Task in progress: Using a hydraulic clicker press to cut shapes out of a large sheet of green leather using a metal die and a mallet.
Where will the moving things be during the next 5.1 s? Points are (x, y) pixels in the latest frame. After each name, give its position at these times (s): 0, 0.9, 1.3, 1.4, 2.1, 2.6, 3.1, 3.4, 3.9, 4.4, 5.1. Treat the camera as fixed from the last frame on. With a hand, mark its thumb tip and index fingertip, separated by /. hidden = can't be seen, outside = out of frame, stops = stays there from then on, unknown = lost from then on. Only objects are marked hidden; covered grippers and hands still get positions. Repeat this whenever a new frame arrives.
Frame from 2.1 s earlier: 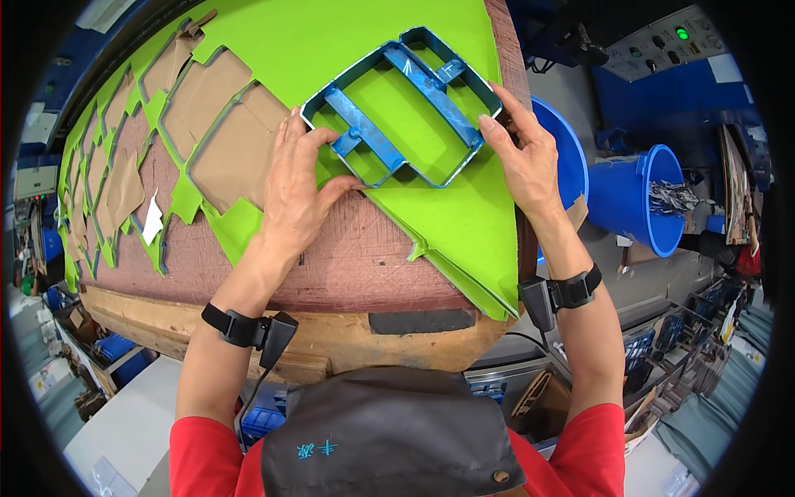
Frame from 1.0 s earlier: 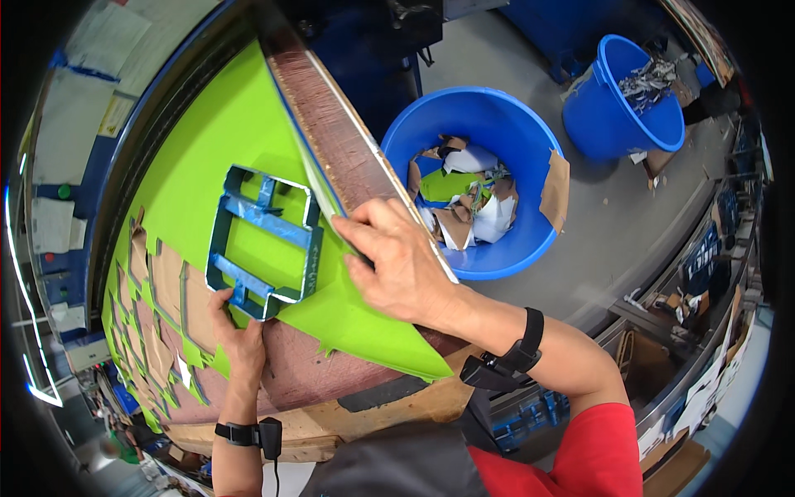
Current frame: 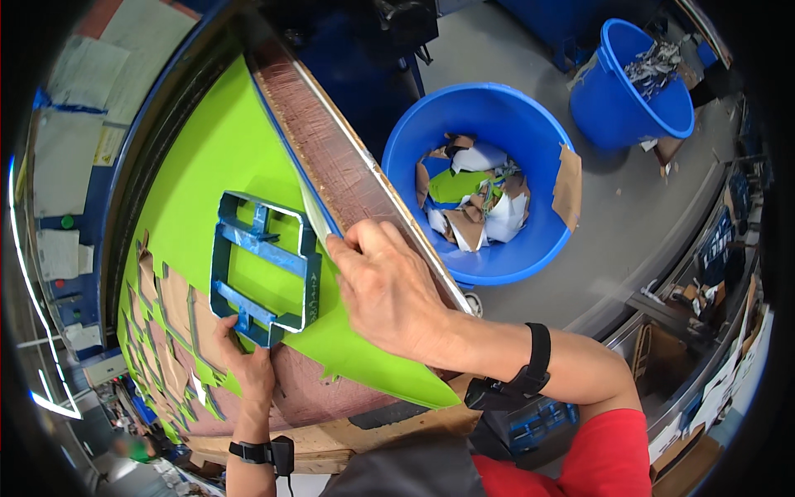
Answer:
blue metal cutting die: (263, 267) (241, 287) (246, 285) (247, 285) (251, 283) (249, 285) (263, 260) (243, 283) (250, 287) (240, 286) (246, 275)
large layered green leather sheet: (205, 180) (203, 190) (207, 187) (205, 188) (203, 190) (203, 188) (201, 238) stops
left hand: (268, 331)/(233, 315) (260, 338)/(222, 327) (263, 339)/(223, 326) (263, 339)/(224, 326) (262, 339)/(226, 325) (262, 338)/(224, 326) (281, 325)/(246, 305) (265, 315)/(211, 291) (260, 323)/(208, 297) (284, 312)/(243, 296) (285, 316)/(242, 302)
right hand: (350, 275)/(338, 241) (348, 297)/(338, 248) (349, 292)/(339, 250) (345, 289)/(339, 248) (341, 285)/(336, 238) (346, 287)/(336, 243) (295, 243)/(293, 183) (320, 218)/(318, 161) (325, 214)/(321, 159) (310, 226)/(306, 172) (313, 231)/(307, 178)

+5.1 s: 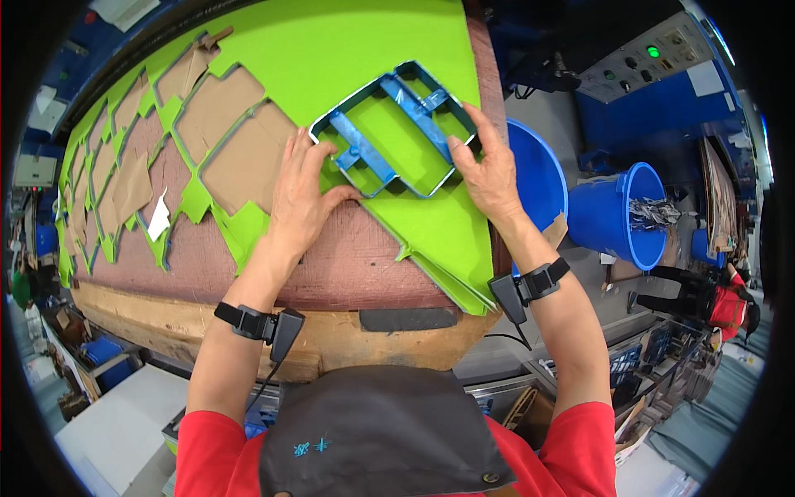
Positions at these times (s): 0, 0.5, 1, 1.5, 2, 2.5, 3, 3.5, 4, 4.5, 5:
blue metal cutting die: (394, 130) (391, 128) (392, 130) (391, 130) (394, 128) (385, 137) (391, 160) stops
sliding wooden press table with cutting board: (323, 286) (323, 286) (323, 286) (323, 286) (323, 286) (323, 286) (280, 281) (244, 289) (211, 308) (172, 307) (158, 343)
left hand: (351, 190)/(333, 150) (336, 188)/(323, 149) (332, 190)/(324, 150) (333, 191)/(324, 150) (334, 189)/(324, 147) (301, 200)/(278, 153) (212, 329)/(213, 323) (211, 315)/(215, 311) (218, 335)/(221, 329) (42, 267)/(34, 261) (36, 255)/(31, 250)
right hand: (450, 143)/(466, 109) (446, 142)/(462, 109) (447, 144)/(463, 109) (448, 145)/(463, 110) (449, 144)/(464, 108) (458, 137)/(476, 104) (563, 241)/(565, 220) (287, 359)/(285, 345) (272, 334)/(280, 328) (255, 321)/(263, 306) (107, 267)/(76, 238)

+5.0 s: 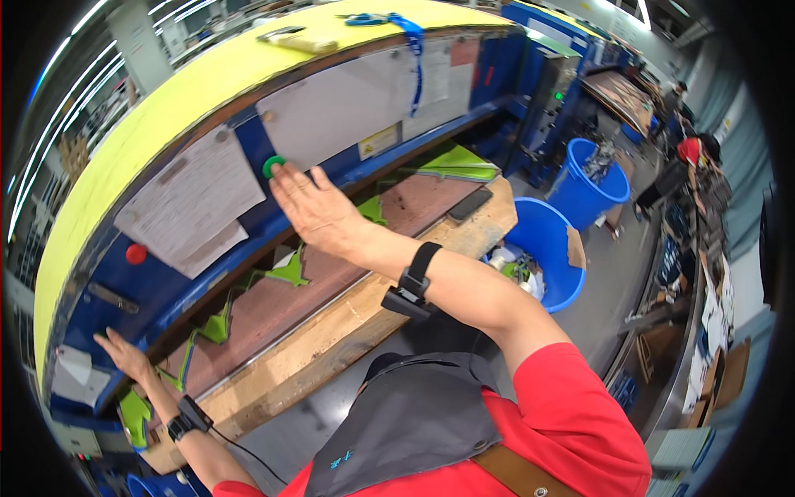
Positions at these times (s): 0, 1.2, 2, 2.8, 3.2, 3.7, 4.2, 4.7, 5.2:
sliding wooden press table with cutting board: (323, 311) (354, 290) (389, 311) (418, 304) (420, 310) (415, 311) (343, 377) stops
left hand: (108, 329)/(96, 334) (268, 373)/(268, 385) (263, 381)/(263, 403) (130, 340)/(119, 340) (122, 332)/(107, 334) (114, 320)/(99, 327) (117, 319)/(102, 323) (114, 341)/(92, 348) (140, 367)/(138, 363)
right hand: (296, 212)/(280, 180) (410, 284)/(418, 281) (436, 317)/(444, 315) (448, 333)/(456, 332) (449, 336)/(456, 335) (450, 340)/(458, 337) (400, 274)/(386, 259) (321, 209)/(285, 183) (370, 236)/(335, 217)

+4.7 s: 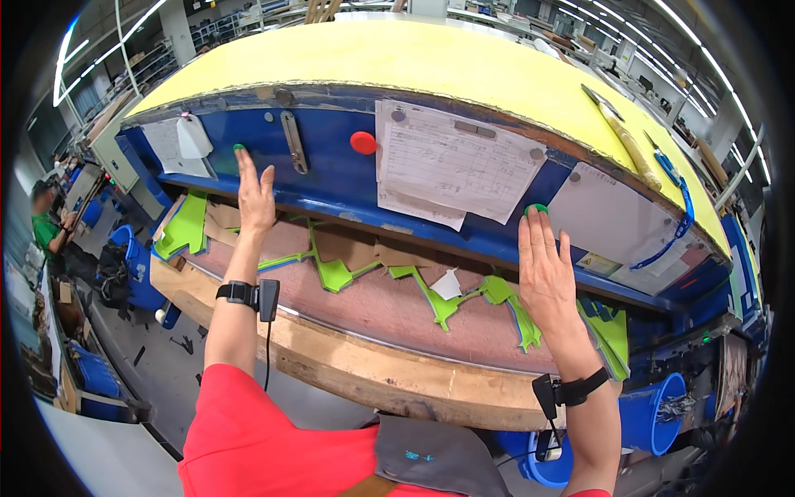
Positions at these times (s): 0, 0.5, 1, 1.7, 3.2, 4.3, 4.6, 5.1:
blue metal cutting die: (596, 309) hidden hidden hidden (581, 397) (579, 400) (583, 394) (583, 388)
sliding wooden press table with cutting board: (366, 342) (366, 342) (431, 346) (422, 351) (402, 453) stops
left hand: (269, 165)/(240, 148) (270, 202)/(268, 196) (451, 392)/(447, 388) (457, 373)/(445, 369) (531, 396)/(534, 379) (558, 357)/(577, 337) (560, 351)/(578, 332) (564, 350)/(571, 332)
right hand: (532, 261)/(530, 219) (540, 310)/(536, 277) (539, 391)/(540, 389) (535, 386)/(535, 384) (610, 381)/(611, 365) (566, 384)/(569, 378) (566, 380)/(571, 376) (668, 304)/(668, 301)

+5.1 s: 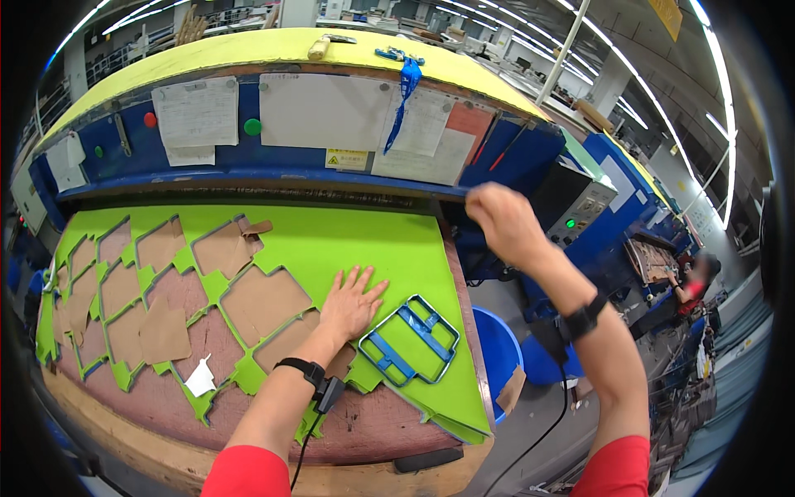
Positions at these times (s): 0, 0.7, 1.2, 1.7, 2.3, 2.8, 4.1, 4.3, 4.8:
wooden-handled mallet: (323, 46) (318, 46) (330, 54) (404, 131) (494, 387) (485, 420) (340, 45) (340, 45) hidden
left hand: (380, 302)/(385, 281) (384, 300)/(387, 282) (383, 299)/(385, 281) (375, 296)/(380, 279) (373, 289)/(378, 272) (370, 283)/(375, 266) (374, 295)/(378, 276) (370, 301)/(378, 277) (367, 291)/(375, 271)
right hand: (472, 209)/(474, 206) (316, 47)/(323, 45) (341, 51)/(342, 49) (386, 161)/(394, 160) (513, 420)/(522, 414) (503, 436)/(516, 430) (379, 331)/(373, 316) (373, 329)/(373, 321) (378, 320)/(378, 316)

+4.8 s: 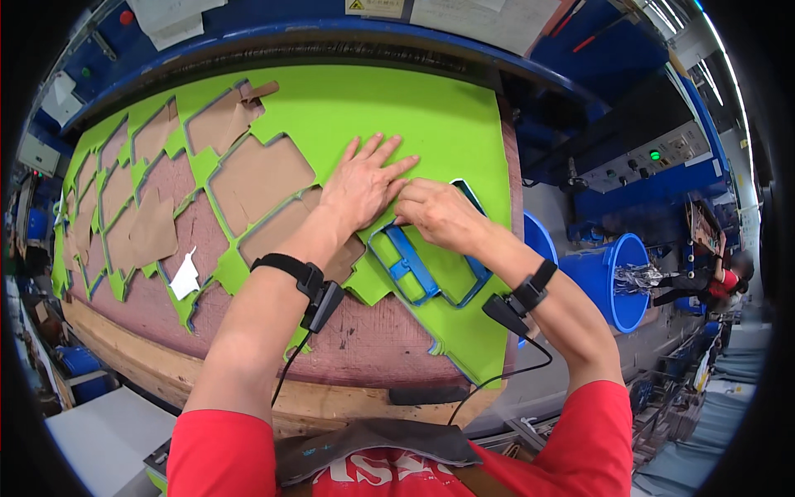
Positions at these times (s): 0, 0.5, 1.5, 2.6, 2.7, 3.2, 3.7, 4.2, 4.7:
blue metal cutting die: (431, 246) (496, 290) (335, 388) (373, 383) (372, 381) (361, 385) (342, 382) (334, 366) (318, 351)
stack of cut green leather pieces: hidden hidden (340, 369) (358, 349) (348, 333) (335, 313) (306, 310) (312, 257) (319, 213)
left hand: (398, 182)/(412, 157) (404, 183)/(413, 158) (216, 463)/(260, 338) (360, 338)/(387, 340) (352, 334)/(376, 333) (354, 325)/(364, 320) (325, 315)/(339, 315) (323, 254)/(339, 269) (309, 205)/(298, 215)
right hand: (406, 223)/(406, 218) (533, 277)/(532, 267) (389, 309)/(396, 308) (379, 363)/(366, 360) (377, 358)/(362, 355) (357, 353)/(354, 347) (314, 353)/(326, 356) (302, 339)/(320, 345) (281, 321)/(302, 322)

